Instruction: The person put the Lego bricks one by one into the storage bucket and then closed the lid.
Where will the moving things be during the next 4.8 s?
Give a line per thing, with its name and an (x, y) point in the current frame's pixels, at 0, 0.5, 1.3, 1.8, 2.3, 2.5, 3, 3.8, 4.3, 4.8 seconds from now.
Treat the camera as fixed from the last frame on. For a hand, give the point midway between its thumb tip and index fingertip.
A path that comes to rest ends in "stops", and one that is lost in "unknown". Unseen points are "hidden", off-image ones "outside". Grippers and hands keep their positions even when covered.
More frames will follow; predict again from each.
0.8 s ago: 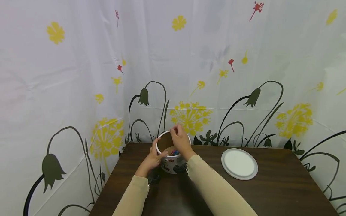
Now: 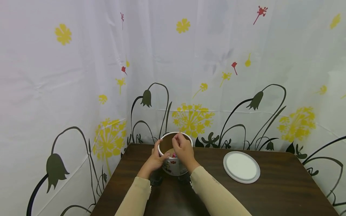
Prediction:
white storage bucket: (176, 155) (175, 154) (176, 154) (176, 154) (177, 154) (180, 154) (186, 155) (195, 157) stops
yellow Lego brick: hidden hidden (194, 166) (196, 164) (203, 160) (211, 162) (206, 133) (192, 148) (190, 153) (189, 158)
left hand: (160, 145) (160, 146) (160, 145) (160, 145) (160, 145) (163, 146) (170, 146) (179, 147) (177, 147) (209, 163)
right hand: (167, 139) (177, 143) (188, 164) (189, 164) (198, 161) (205, 161) (198, 134) (184, 138) (186, 144) (232, 151)

